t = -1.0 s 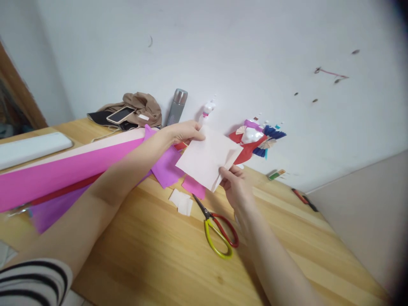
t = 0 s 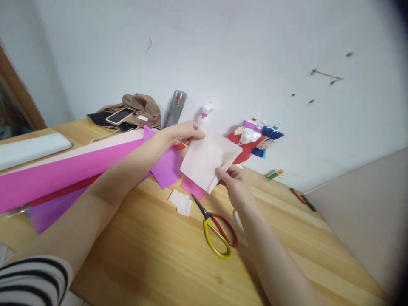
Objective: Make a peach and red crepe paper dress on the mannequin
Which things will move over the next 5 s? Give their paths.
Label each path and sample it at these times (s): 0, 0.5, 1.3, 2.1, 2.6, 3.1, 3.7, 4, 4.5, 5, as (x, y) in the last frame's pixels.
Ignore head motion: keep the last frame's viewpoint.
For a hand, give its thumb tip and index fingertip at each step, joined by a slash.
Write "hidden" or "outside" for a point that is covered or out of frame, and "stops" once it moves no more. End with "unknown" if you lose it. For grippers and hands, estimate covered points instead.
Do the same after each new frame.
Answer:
peach crepe paper sheet: (209, 162) (187, 139) (196, 133) (192, 130) (198, 141) (211, 162) (224, 159) (222, 164) (262, 205) (341, 154)
small mannequin with red crepe paper: (245, 148) (245, 148) (237, 149) (230, 149) (244, 135) (244, 135) (244, 135) (244, 135) (244, 135) (234, 150)
left hand: (206, 140)/(206, 138) (192, 126)/(191, 125) (191, 116)/(190, 117) (192, 114)/(192, 116) (212, 131)/(203, 128) (208, 135)/(205, 135) (215, 145)/(214, 143) (212, 156)/(213, 155) (208, 147)/(209, 151) (220, 173)/(219, 164)
right hand: (215, 168)/(214, 169) (255, 159)/(260, 159) (252, 125)/(256, 132) (250, 128)/(249, 129) (244, 143)/(251, 126) (230, 161)/(232, 159) (247, 157)/(252, 162) (245, 166)/(256, 180) (277, 174)/(268, 165) (356, 155)/(346, 152)

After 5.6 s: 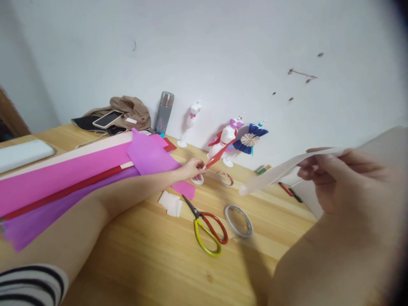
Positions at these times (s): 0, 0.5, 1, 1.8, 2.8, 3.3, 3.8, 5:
peach crepe paper sheet: (284, 168) (266, 174) (251, 179) (235, 173) (220, 186) (221, 185) (219, 165) (210, 170)
small mannequin with red crepe paper: (219, 150) (217, 150) (216, 150) (236, 118) stops
left hand: (207, 172)/(204, 171) (206, 171)/(205, 170) (205, 172)/(205, 171) (234, 166)/(233, 156) (211, 187)/(210, 187) (221, 184)/(217, 185) (213, 161)/(209, 162) (212, 157)/(212, 154)

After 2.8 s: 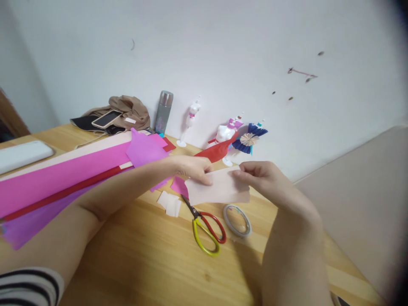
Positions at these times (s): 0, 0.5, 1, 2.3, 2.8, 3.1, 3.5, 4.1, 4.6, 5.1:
peach crepe paper sheet: (218, 187) (220, 185) (218, 165) (208, 171) (212, 163) (216, 161) (211, 158) (209, 151) (212, 148) (207, 152)
left hand: (210, 188)/(208, 187) (219, 184)/(215, 186) (212, 162)/(208, 163) (210, 158)/(211, 155) (207, 151)/(197, 155) (208, 143)/(199, 151) (207, 135)/(203, 143) (203, 136)/(202, 138) (203, 130)/(202, 134) (199, 128)/(199, 131)
right hand: (230, 170)/(244, 185) (230, 165)/(237, 177) (235, 162)/(239, 173) (222, 162)/(225, 169) (223, 157)/(223, 157) (224, 151)/(225, 159) (224, 157)/(223, 162) (231, 154)/(229, 156) (240, 151)/(234, 154) (237, 155)/(230, 152)

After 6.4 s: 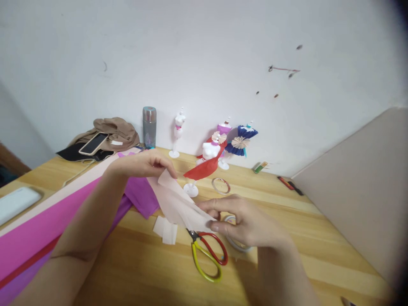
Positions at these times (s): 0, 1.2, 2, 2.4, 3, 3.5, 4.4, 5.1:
peach crepe paper sheet: (180, 204) (191, 207) (196, 190) (191, 179) (196, 172) (201, 184) (198, 202) (200, 182)
left hand: (165, 173)/(175, 181) (186, 180)/(189, 190) (194, 180)/(187, 178) (192, 166)/(190, 165) (187, 156)/(182, 156) (188, 160)/(190, 155) (200, 182)/(204, 175) (188, 173)/(190, 174)
right hand: (208, 227)/(190, 213) (193, 201)/(190, 174) (218, 180)/(204, 170) (194, 196)/(195, 168) (213, 178)/(209, 167) (214, 182)/(210, 165) (221, 184)/(217, 165) (212, 178)/(217, 187)

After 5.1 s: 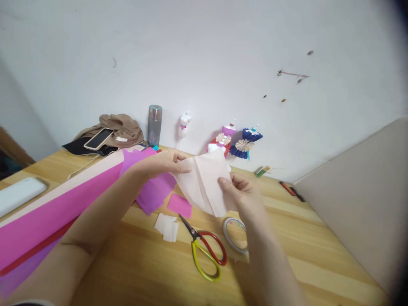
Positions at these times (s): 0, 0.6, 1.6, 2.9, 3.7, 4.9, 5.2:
peach crepe paper sheet: (205, 181) (205, 184) (205, 170) (201, 184) (198, 191) (187, 190) (182, 194)
left hand: (194, 172)/(195, 173) (197, 172)/(196, 173) (195, 159)/(192, 158) unknown
right hand: (217, 178)/(221, 187) (215, 178)/(217, 187) (219, 177)/(216, 177) (213, 180)/(218, 193) (200, 190)/(203, 196) (193, 195)/(206, 204) (191, 200)/(204, 207)

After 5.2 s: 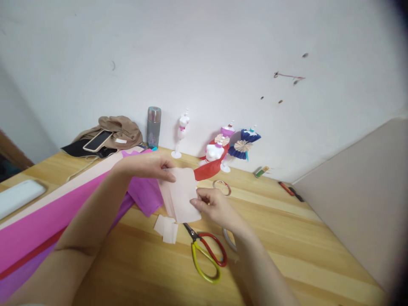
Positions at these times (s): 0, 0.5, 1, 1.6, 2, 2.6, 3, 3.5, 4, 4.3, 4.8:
peach crepe paper sheet: (181, 196) (176, 201) (193, 177) (192, 173) (194, 166) (190, 170) (192, 175) (191, 177) (194, 173) (200, 170) (200, 172)
left hand: (175, 180)/(169, 183) (180, 180)/(169, 179) (187, 157)/(181, 162) (191, 153)/(181, 154) (193, 149)/(183, 152) (193, 154)/(181, 155) (201, 161)/(188, 161) (202, 161)/(192, 163) (201, 151)/(204, 149) (202, 151)/(204, 154) (204, 153)/(201, 155)
right hand: (191, 201)/(203, 209) (196, 189)/(202, 196) (199, 185)/(198, 189) (208, 178)/(209, 185) (211, 178)/(212, 184) (209, 182)/(212, 189) (210, 180)/(210, 185) (208, 179)/(211, 172) (212, 175)/(215, 187) (211, 176)/(214, 189) (212, 177)/(210, 190)

